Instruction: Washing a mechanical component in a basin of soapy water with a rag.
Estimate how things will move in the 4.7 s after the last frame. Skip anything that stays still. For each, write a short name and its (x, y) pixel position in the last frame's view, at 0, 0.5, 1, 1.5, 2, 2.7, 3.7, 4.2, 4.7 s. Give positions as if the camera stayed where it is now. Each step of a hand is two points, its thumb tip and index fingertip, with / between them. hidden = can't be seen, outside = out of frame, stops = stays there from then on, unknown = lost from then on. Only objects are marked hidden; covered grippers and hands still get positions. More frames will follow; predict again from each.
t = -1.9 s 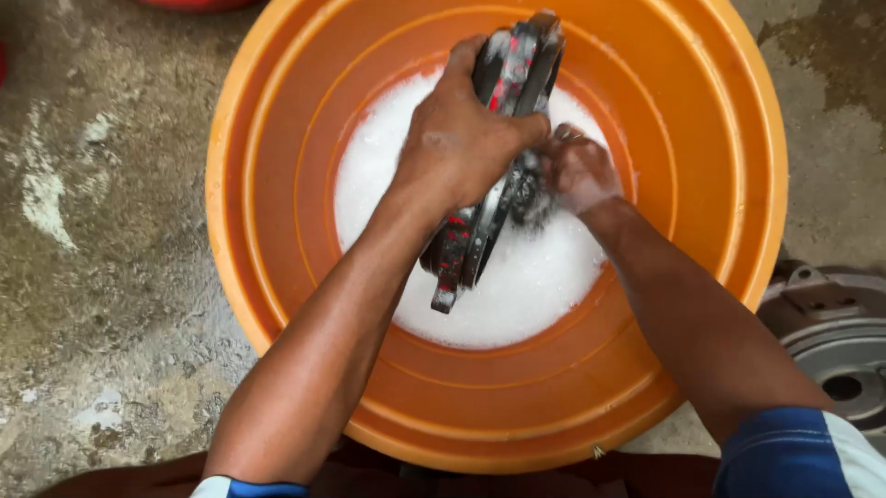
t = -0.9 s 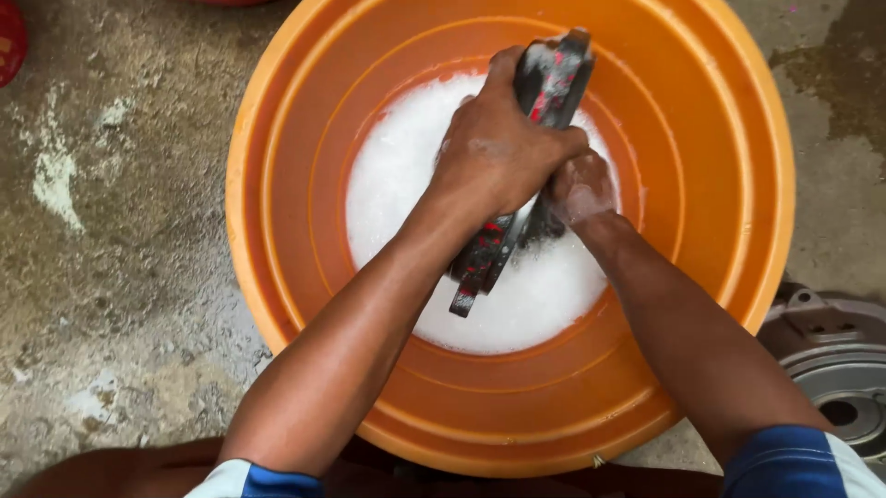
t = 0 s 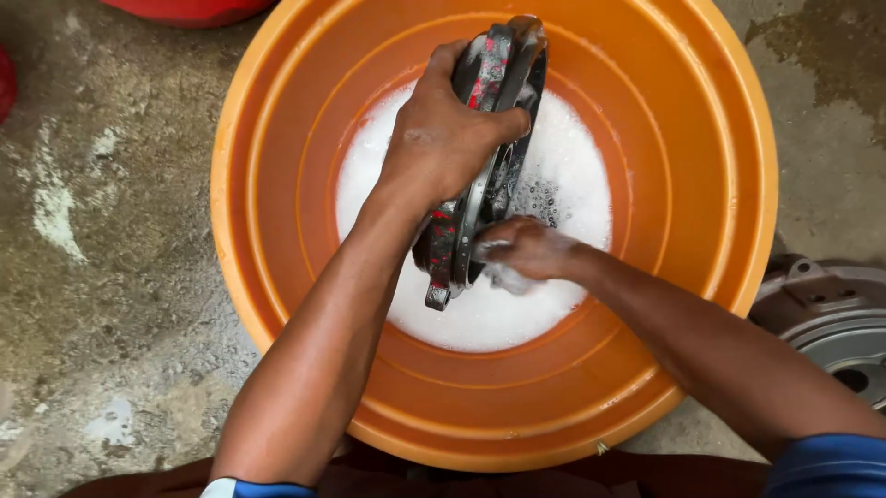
dark round metal component with red marks: (483, 160) (478, 163) (467, 161) (464, 158) (460, 161) (468, 159) (468, 160) (474, 169) (474, 150)
soapy gray rag: (504, 270) (519, 235) (519, 235) (519, 235) (519, 235) (513, 249) (500, 221) (483, 276) hidden
right hand: (491, 252)/(483, 248) (534, 124)/(537, 124) (529, 133)/(530, 121) (556, 80)/(558, 83) (587, 69)/(587, 70) (535, 287)/(496, 235) (519, 238)/(514, 248) (509, 271)/(499, 276) (500, 249)/(500, 248)

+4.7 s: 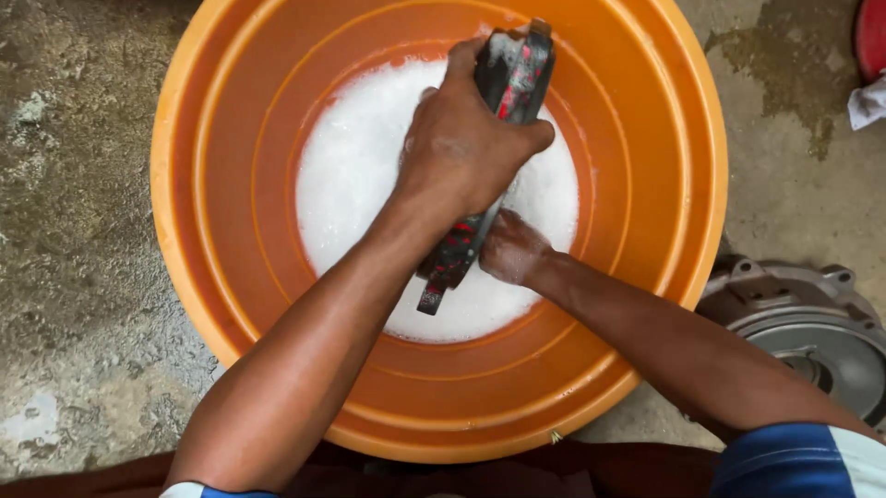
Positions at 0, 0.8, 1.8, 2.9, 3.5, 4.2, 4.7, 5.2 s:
dark round metal component with red marks: (486, 163) (486, 172) (481, 185) (481, 188) (478, 181) (487, 177) stops
soapy gray rag: hidden hidden (489, 241) (469, 299) (487, 231) (472, 266) (460, 293) (493, 245)
left hand: (533, 148)/(477, 57) (531, 147)/(482, 57) (523, 144)/(478, 73) (527, 157)/(479, 81) (522, 154)/(476, 82) (532, 151)/(485, 74) (524, 144)/(471, 67) (529, 136)/(484, 69)
right hand: (487, 257)/(487, 257) (480, 256)/(477, 253) (481, 268)/(481, 272) (467, 287)/(451, 286) (477, 261)/(475, 258) (490, 274)/(486, 274) (473, 290)/(449, 269) (507, 228)/(497, 214)

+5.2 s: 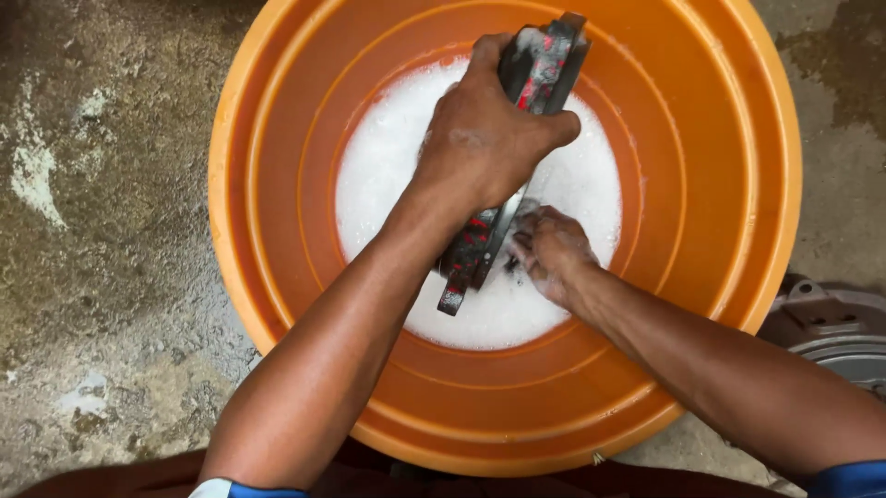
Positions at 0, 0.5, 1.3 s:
dark round metal component with red marks: (511, 162) (508, 161) (493, 166)
soapy gray rag: (521, 238) (502, 245) (483, 264)
left hand: (564, 123)/(520, 51) (564, 129)/(525, 57) (545, 126)/(500, 51)
right hand: (535, 221)/(526, 207) (501, 255)/(486, 233) (488, 239)/(486, 238)

